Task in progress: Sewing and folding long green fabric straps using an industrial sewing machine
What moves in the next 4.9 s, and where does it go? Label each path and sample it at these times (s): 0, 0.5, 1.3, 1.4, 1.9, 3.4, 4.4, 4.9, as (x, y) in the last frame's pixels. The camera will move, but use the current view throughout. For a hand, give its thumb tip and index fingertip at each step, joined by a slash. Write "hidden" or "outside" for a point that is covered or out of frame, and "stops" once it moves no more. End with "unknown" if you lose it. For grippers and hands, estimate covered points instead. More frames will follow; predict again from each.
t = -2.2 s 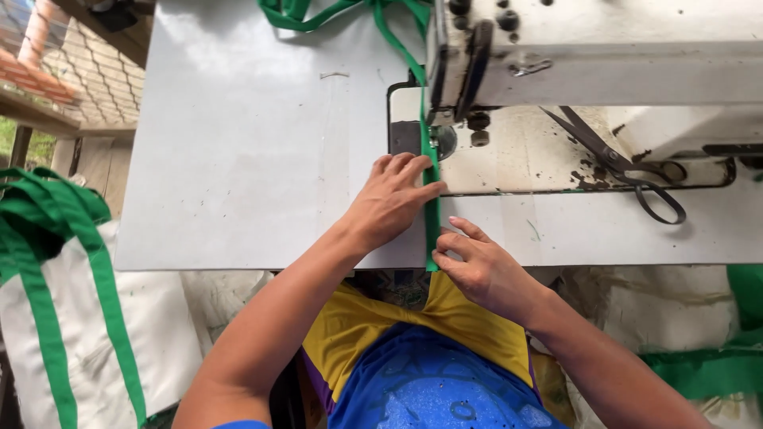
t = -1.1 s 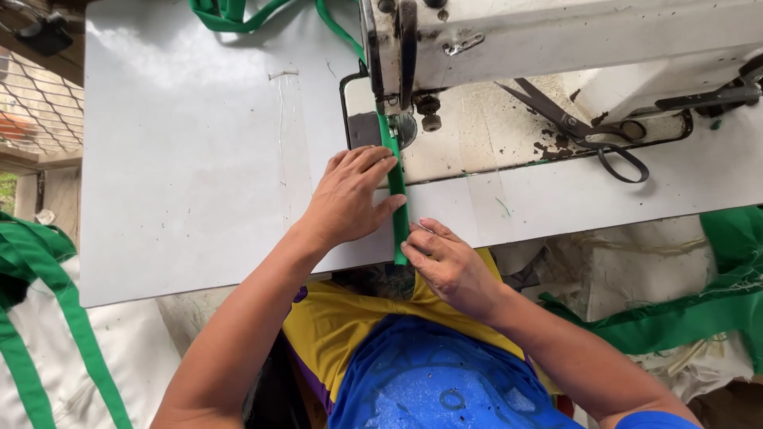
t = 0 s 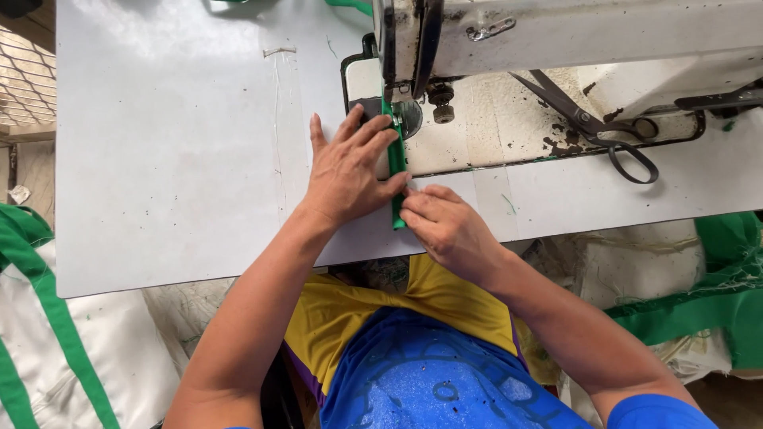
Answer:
narrow folded green strap: (397, 161) (396, 159) (394, 147) (392, 146) (393, 131) stops
left hand: (406, 176)/(395, 137) (400, 187)/(393, 167) (401, 200)/(400, 182) (398, 201)/(400, 182) (395, 187)/(400, 173) (396, 157)/(393, 164) (395, 159)/(399, 154) (396, 149)/(400, 143)
right hand: (401, 220)/(400, 212) (406, 223)/(401, 212) (406, 223)/(397, 211) (404, 220)/(396, 208) (394, 199)/(398, 192) (408, 155)/(414, 163) (406, 149)/(407, 153) (407, 150)/(407, 146)

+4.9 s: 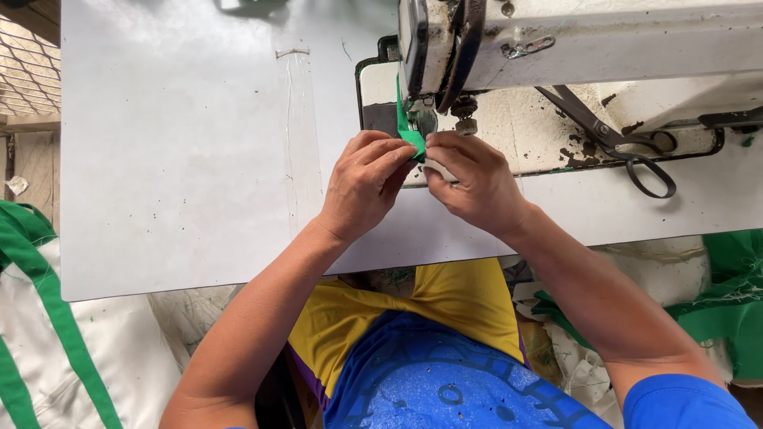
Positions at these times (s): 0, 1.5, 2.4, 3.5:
narrow folded green strap: (411, 137) (413, 158) (410, 140) (408, 139)
left hand: (415, 160)/(420, 154) (417, 169)/(416, 161) (413, 182)/(415, 155) (406, 189)/(414, 179)
right hand: (427, 161)/(426, 157) (419, 193)/(418, 194) (417, 196)/(417, 196) (409, 210)/(415, 183)

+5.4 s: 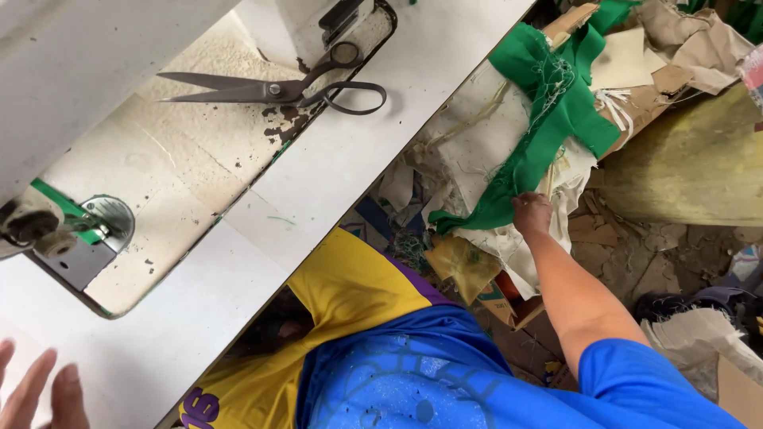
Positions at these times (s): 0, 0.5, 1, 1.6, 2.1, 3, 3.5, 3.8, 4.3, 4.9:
wide green fabric strip: (536, 155) (421, 252) (335, 325) outside (169, 426) outside outside outside outside outside
left hand: (75, 362)/(57, 349) (391, 349)/(367, 286) outside outside outside outside outside outside outside outside
right hand: (514, 198)/(517, 199) (408, 321)/(390, 304) (510, 156)/(499, 154) outside outside/(218, 426) outside outside outside outside (235, 421)/(212, 421)

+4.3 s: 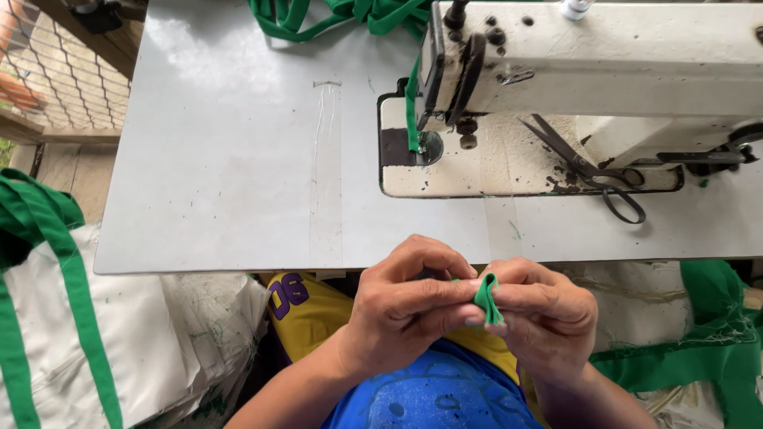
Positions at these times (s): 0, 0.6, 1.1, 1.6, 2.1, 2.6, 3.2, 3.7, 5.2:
wide green fabric strip: (488, 298) (488, 278) (468, 277) (464, 255) (472, 252) (480, 249) (459, 243) (470, 252) (429, 306)
left hand: (476, 315)/(482, 289) (469, 290)/(471, 273) (454, 276)/(457, 261) (454, 257)/(459, 242) (458, 254)/(463, 245) (465, 260)/(467, 252) (457, 250)/(458, 244) (465, 262)/(467, 266) (456, 305)/(458, 285)
right hand: (492, 323)/(489, 300) (494, 296)/(500, 282) (479, 282)/(486, 274) (470, 259)/(479, 259) (476, 259)/(485, 255) (488, 267)/(487, 252) (477, 252)/(472, 242) (477, 258)/(481, 258) (456, 299)/(450, 289)

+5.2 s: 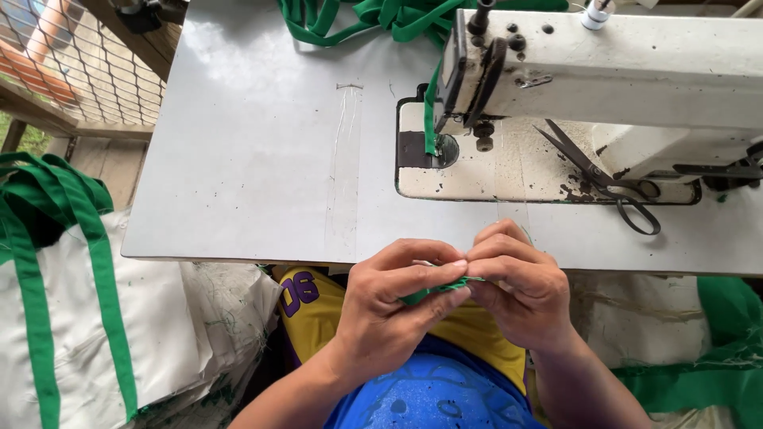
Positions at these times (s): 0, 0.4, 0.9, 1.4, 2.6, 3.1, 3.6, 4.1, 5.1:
wide green fabric strip: (439, 290) (433, 249) (430, 259) (423, 275) (414, 266) (409, 259) (415, 253) (414, 249) (436, 244)
left hand: (465, 289)/(468, 269) (426, 220)/(427, 208) (444, 223)/(446, 222) (415, 227)/(421, 223) (403, 212)/(409, 207) (399, 207)/(400, 202) (411, 186)/(411, 188) (429, 205)/(420, 178) (442, 177)/(436, 168)
right hand: (465, 285)/(460, 276) (423, 268)/(442, 258) (437, 281)/(432, 277) (430, 279)/(436, 275) (409, 262)/(411, 263) (407, 255)/(414, 245) (417, 242)/(418, 221) (424, 252)/(416, 244) (436, 210)/(436, 207)

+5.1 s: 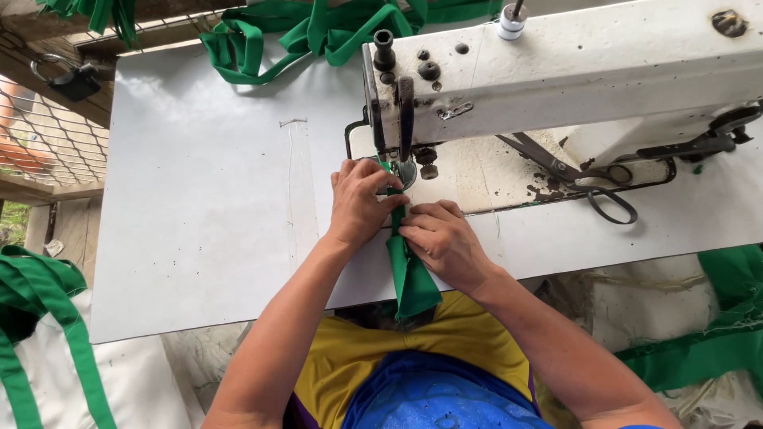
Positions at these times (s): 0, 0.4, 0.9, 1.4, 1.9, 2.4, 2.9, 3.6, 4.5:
wide green fabric strip: (408, 272) (406, 266) (403, 264) (403, 261) (407, 268) (411, 274) (418, 350) stops
left hand: (404, 199)/(396, 191) (398, 205)/(390, 192) (397, 198)/(386, 183) (393, 191)/(383, 177) (390, 190)/(382, 171) (404, 372)/(391, 318) (433, 426)/(433, 411) outside outside
right hand: (400, 238)/(401, 233) (399, 227)/(395, 222) (396, 222)/(393, 216) (396, 213)/(396, 211) (406, 218)/(396, 206) (410, 331)/(411, 314) (438, 368)/(429, 373) (442, 416)/(453, 417) outside/(443, 428)

